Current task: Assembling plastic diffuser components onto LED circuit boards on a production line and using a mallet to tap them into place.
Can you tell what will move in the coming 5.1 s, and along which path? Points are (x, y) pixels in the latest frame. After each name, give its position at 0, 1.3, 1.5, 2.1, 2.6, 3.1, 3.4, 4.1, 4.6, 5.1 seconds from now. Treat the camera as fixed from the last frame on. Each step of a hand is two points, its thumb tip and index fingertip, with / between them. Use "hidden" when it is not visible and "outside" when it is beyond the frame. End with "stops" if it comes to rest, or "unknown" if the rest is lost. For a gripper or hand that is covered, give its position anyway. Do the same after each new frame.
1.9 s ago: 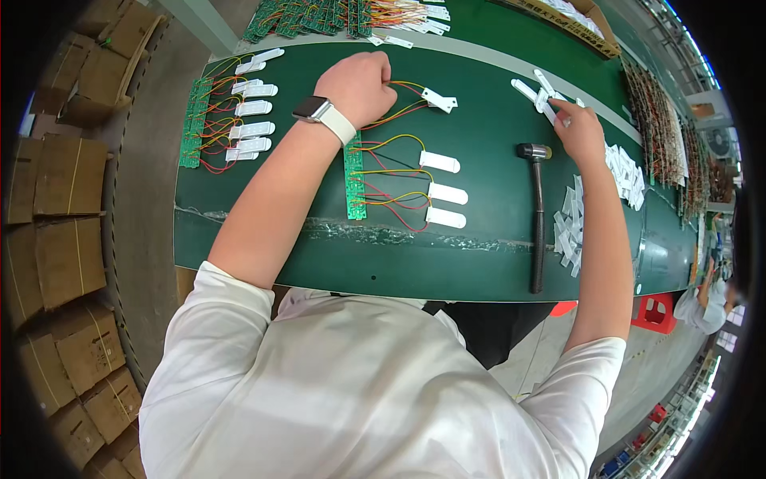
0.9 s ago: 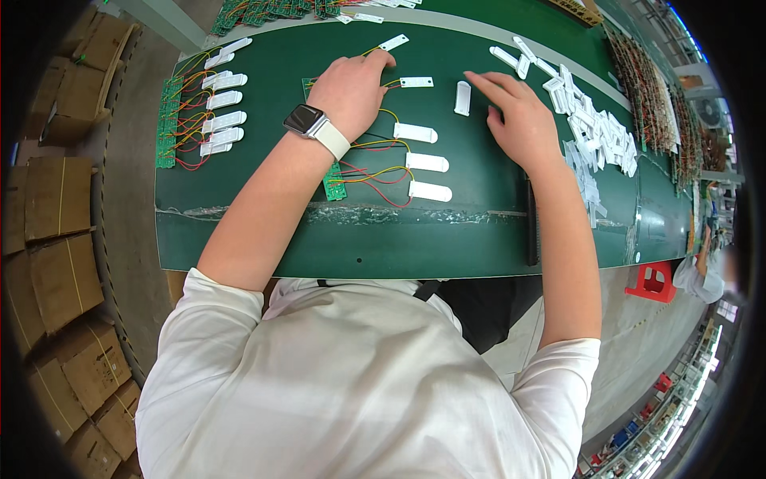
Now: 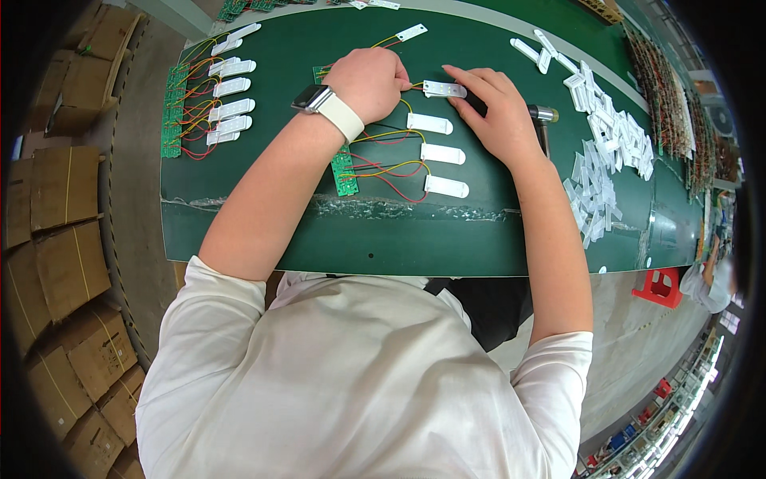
white plastic LED housing: (446, 90) (438, 88) (435, 87) (430, 90) (427, 90) (428, 90) (427, 90) stops
small white wired LED board: (440, 89) (431, 87) (430, 87) (426, 90) (424, 90) (426, 91) (425, 91) stops
left hand: (405, 84)/(396, 82) (407, 77)/(397, 73) (407, 78)/(394, 75) (410, 77)/(397, 80) (413, 73)/(406, 69) (409, 78)/(404, 67) (409, 92)/(413, 76) (411, 95)/(412, 74) (408, 104)/(408, 74) (404, 107)/(405, 72)
right hand: (456, 98)/(446, 66) (451, 102)/(442, 92) (453, 100)/(441, 88) (456, 99)/(438, 89) (453, 101)/(435, 88) (452, 101)/(435, 88) (448, 100)/(435, 86) (441, 99)/(432, 89) (437, 99)/(433, 89) (433, 97)/(431, 88)

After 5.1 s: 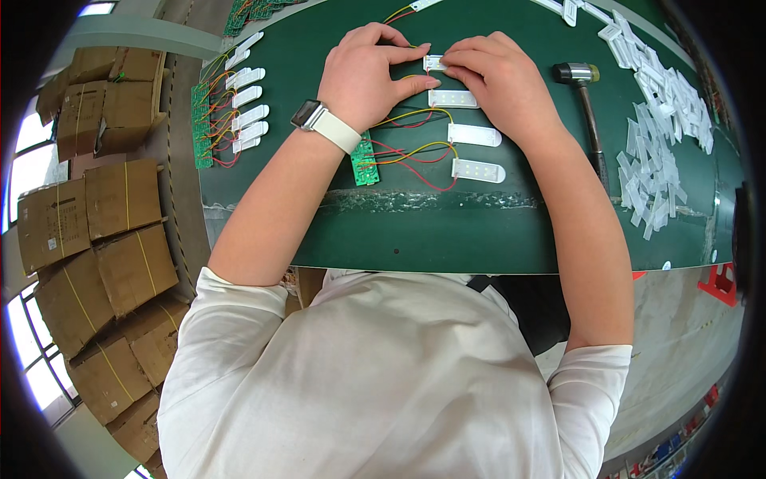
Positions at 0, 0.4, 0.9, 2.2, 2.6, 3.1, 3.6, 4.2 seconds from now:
translucent plastic diffuser: hidden hidden hidden hidden (657, 130) (484, 54) (455, 66) (460, 65)
left hand: (426, 85)/(420, 48) (426, 80)/(418, 54) (429, 80)/(424, 43) (417, 79)/(425, 39) (445, 83)/(442, 42) stops
right hand: (454, 70)/(450, 61) (457, 68)/(451, 57) (462, 71)/(454, 59) (652, 133)/(659, 129) (659, 128)/(664, 121) (504, 64)/(499, 46) (467, 73)/(464, 59) (478, 74)/(475, 56)

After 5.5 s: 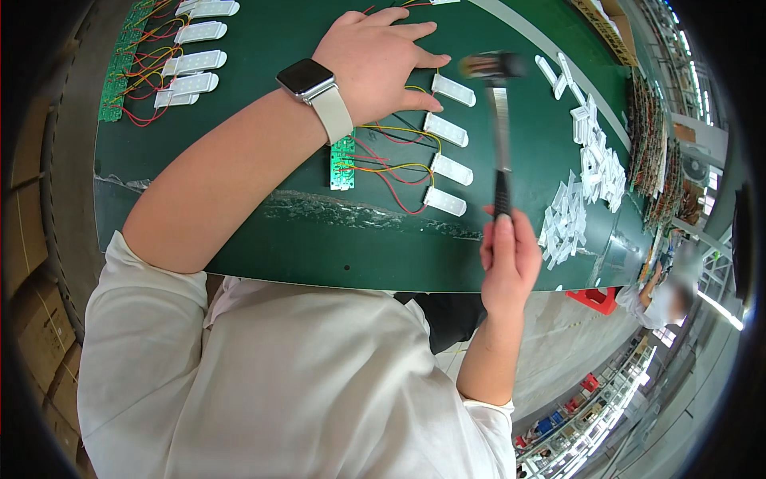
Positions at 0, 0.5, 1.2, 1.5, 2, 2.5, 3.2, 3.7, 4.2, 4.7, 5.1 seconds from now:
mallet with black handle: (502, 156) (494, 163) hidden hidden hidden hidden (533, 161) stops
translucent plastic diffuser: (454, 90) (454, 90) (453, 91) (455, 90) (454, 90) (453, 89) (454, 89) (444, 86) (438, 83) (438, 82) (446, 85)
right hand: (503, 215)/(485, 210) (497, 224)/(496, 211) (456, 110)/(462, 88) (455, 101)/(464, 85) (451, 101)/(460, 85) (449, 100)/(458, 81) (519, 178)/(541, 178) (466, 121)/(453, 83) (451, 116)/(441, 84) (458, 117)/(443, 82) (447, 97)/(443, 78)

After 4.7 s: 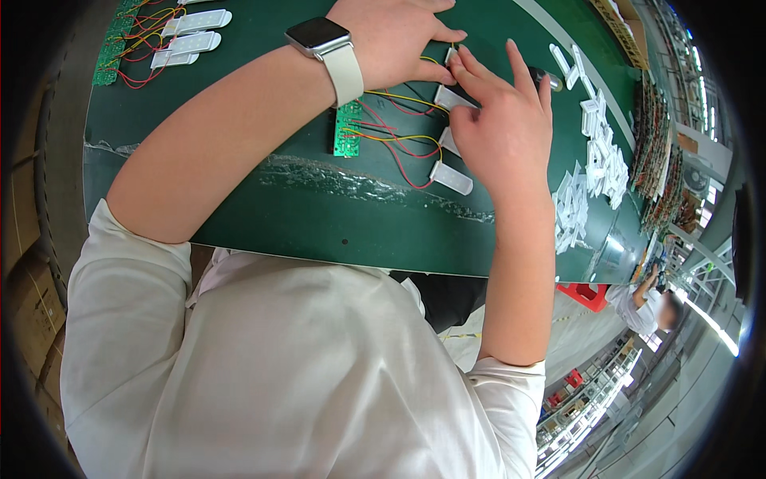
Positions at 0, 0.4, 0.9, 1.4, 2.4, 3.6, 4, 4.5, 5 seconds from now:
mallet with black handle: (544, 142) (544, 142) (544, 142) (534, 158) (504, 153) (565, 144) stops
white plastic LED housing: hidden hidden hidden hidden hidden (576, 65) (532, 50) (530, 28) (507, 44)
small white wired LED board: outside outside outside hidden hidden outside outside outside (505, 52)
translucent plastic diffuser: (452, 57) (461, 63) (471, 71) stops
left hand: (449, 72)/(458, 30) (440, 70)/(450, 28) (448, 74)/(455, 34) (449, 72)/(456, 32) (447, 75)/(454, 33) outside outside outside (471, 32)/(459, 26)
right hand: (470, 95)/(456, 59) (460, 74)/(456, 55) (532, 141)/(551, 136) (533, 174)/(514, 168) (513, 178)/(504, 173) (584, 132)/(592, 119) (531, 61)/(540, 57) (535, 43)/(532, 28) (517, 59)/(499, 32)

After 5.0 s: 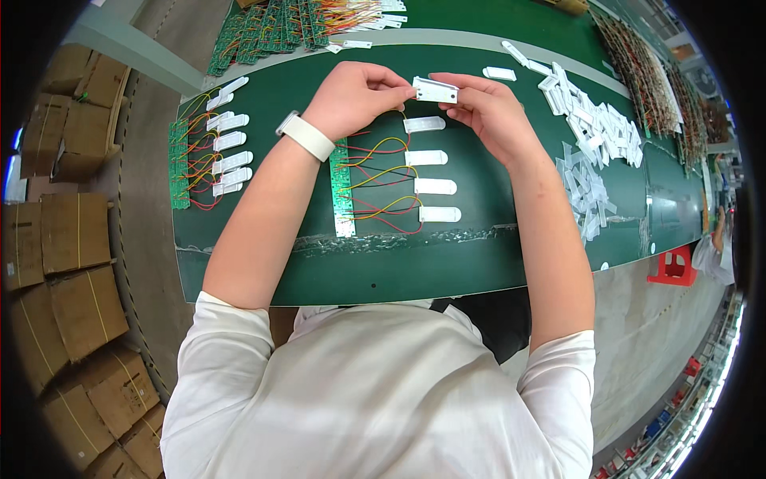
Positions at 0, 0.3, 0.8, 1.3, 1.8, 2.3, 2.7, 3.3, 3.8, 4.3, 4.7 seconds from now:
green circuit board strip with wires: (341, 177) (341, 177) (341, 177) (341, 177) (334, 197) (335, 187) stops
white plastic LED housing: (437, 86) (437, 96) (434, 101) (441, 102) (427, 108) (422, 104) (419, 105) (415, 107) stops
small white wired LED board: (436, 95) (433, 96) (429, 100) (436, 102) (424, 109) (417, 104) (413, 106) (411, 107) (411, 101) stops
left hand: (409, 94)/(404, 92) (411, 94)/(401, 93) (420, 99)/(411, 96) (370, 88)/(355, 47) (341, 194)/(330, 138) (378, 112)/(374, 106) (382, 113)/(385, 100) (397, 112)/(395, 99) (399, 105)/(400, 88) (394, 108)/(403, 88) (402, 107)/(401, 85)
right hand: (453, 92)/(432, 78) (445, 91)/(432, 85) (434, 96)/(427, 91) (436, 99)/(431, 95) (423, 106)/(421, 101) (416, 101)/(414, 95) (422, 107)/(418, 98) stops

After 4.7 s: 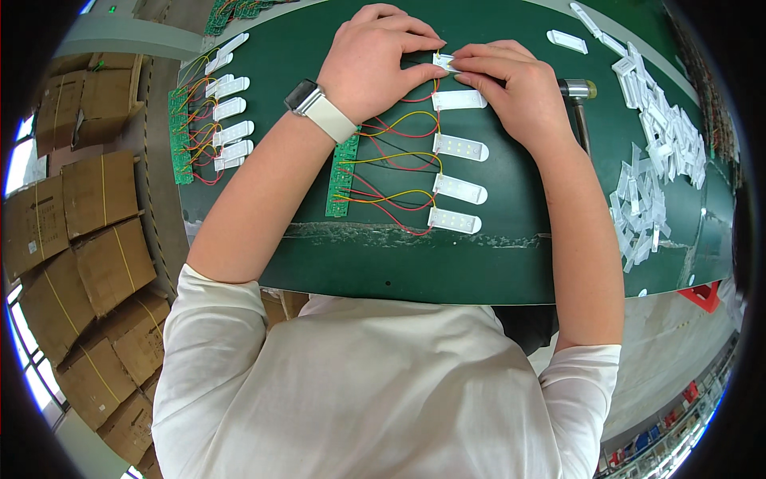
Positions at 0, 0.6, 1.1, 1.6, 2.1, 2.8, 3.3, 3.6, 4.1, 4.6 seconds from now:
translucent plastic diffuser: hidden hidden hidden hidden hidden (611, 139) (615, 140) (621, 117) (616, 161) (489, 64)
left hand: (435, 68)/(435, 41) (433, 86)/(432, 43) (438, 86)/(438, 44) (447, 82)/(446, 37) (415, 78)/(423, 38) (396, 82)/(406, 43) (401, 82)/(415, 43) (411, 83)/(420, 42) (421, 85)/(430, 43) (442, 92)/(445, 48)
right hand: (464, 74)/(462, 60) (464, 75)/(462, 61) (498, 71)/(493, 47) (659, 224)/(671, 212) (635, 199)/(648, 192) (607, 144)/(616, 143) (615, 145)/(620, 148) (627, 127)/(629, 129) (610, 163)/(618, 146) (489, 75)/(486, 45)

